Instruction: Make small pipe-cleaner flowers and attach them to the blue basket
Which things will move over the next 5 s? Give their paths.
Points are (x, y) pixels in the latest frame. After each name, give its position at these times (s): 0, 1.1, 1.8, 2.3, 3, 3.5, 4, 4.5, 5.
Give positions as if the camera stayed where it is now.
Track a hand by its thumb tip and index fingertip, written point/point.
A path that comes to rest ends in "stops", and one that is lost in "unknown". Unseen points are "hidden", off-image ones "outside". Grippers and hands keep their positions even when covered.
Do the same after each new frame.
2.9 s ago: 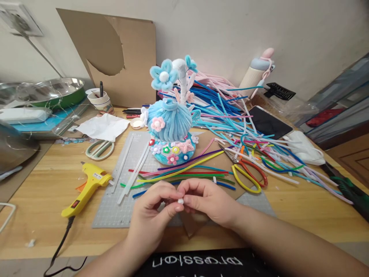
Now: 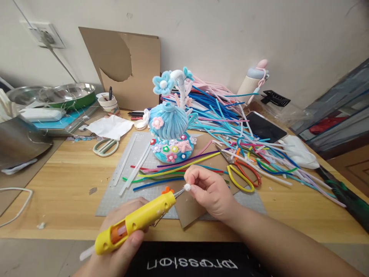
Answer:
small white pom-pom: (187, 187) (186, 189) (186, 188) (186, 187) (188, 177) (186, 179) (189, 177) (191, 179) (187, 178)
yellow hot glue gun: (138, 220) hidden (140, 220) (138, 217) (88, 179) (89, 182) stops
orange pipe-cleaner flower: (167, 191) (167, 191) (167, 191) (167, 191) (167, 191) (168, 193) (182, 174) (184, 175) (181, 178)
right hand: (185, 187)/(192, 188) (187, 191)/(191, 191) (188, 190)/(191, 191) (188, 188)/(191, 190) (186, 177)/(189, 178) (184, 179)/(188, 180) (186, 175)/(189, 178) (191, 180)/(195, 181) (192, 181)/(191, 184)

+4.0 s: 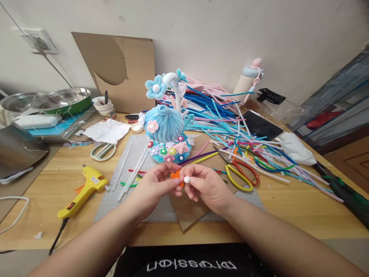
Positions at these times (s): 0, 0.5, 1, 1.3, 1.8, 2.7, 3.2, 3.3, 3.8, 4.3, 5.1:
left hand: (184, 181)/(182, 172) (181, 189)/(177, 179) (182, 193)/(180, 184) (182, 194)/(179, 185) (183, 195)/(179, 184) (181, 194)/(180, 185) (182, 191)/(175, 173) (182, 187)/(177, 175) (183, 186)/(179, 187) (182, 184)/(179, 185) (184, 187)/(180, 191)
right hand: (183, 178)/(186, 181) (189, 183)/(192, 184) (190, 184)/(189, 187) (189, 183)/(188, 189) (188, 184)/(187, 190) (184, 189)/(181, 191) (184, 179)/(185, 187) (185, 181)/(185, 189) (184, 186)/(185, 196) stops

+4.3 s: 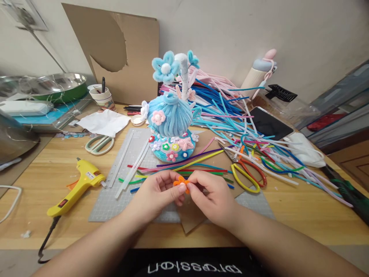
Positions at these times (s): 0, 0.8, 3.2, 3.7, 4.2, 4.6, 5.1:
small white pom-pom: hidden hidden (178, 177) (180, 173) (183, 170) hidden hidden
orange pipe-cleaner flower: (182, 183) (182, 185) (178, 176) (185, 167) (181, 170) (179, 171) (179, 171)
left hand: (188, 184)/(184, 185) (191, 187)/(185, 191) (186, 177)/(179, 178) (189, 166)/(186, 168) (187, 168)/(183, 173) (187, 173)/(182, 175) (184, 174)/(177, 177)

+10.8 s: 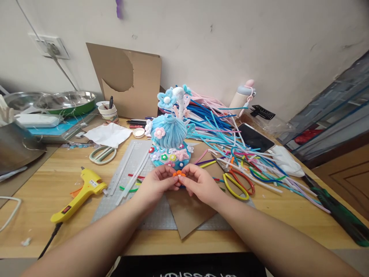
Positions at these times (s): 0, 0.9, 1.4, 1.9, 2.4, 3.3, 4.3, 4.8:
left hand: (182, 178)/(177, 177) (180, 175)/(177, 175) (183, 178)/(181, 180) (183, 184)/(180, 185) (182, 179)/(178, 179) (183, 179)/(176, 181) (184, 180)/(178, 184) (183, 180)/(177, 185)
right hand: (178, 176)/(182, 178) (181, 173)/(181, 177) (180, 175)/(183, 181) (180, 178)/(182, 182) (181, 177)/(181, 181) (184, 176)/(184, 185) (183, 179)/(186, 186) (182, 177)/(183, 184)

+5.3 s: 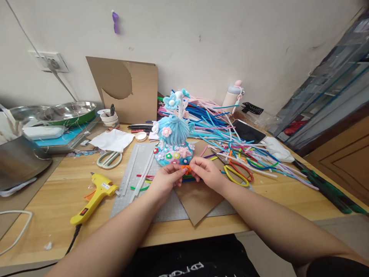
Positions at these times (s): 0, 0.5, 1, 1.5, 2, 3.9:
small white pom-pom: hidden (184, 165) (183, 160) (172, 147) (175, 145) hidden
yellow hot glue gun: (95, 197) (95, 197) (95, 197) (95, 197) hidden (96, 242)
orange pipe-cleaner flower: (187, 170) (184, 165) (183, 160) (172, 147) (175, 145) (156, 223)
left hand: (189, 170)/(185, 171) (184, 166)/(180, 174) (165, 155)/(170, 162) (168, 161)/(169, 166) (100, 190)/(94, 179) (67, 257)/(111, 243)
right hand: (189, 165)/(192, 172) (186, 168)/(189, 171) (184, 163)/(190, 169) (173, 150)/(177, 157) (175, 149)/(179, 155) (168, 215)/(154, 217)

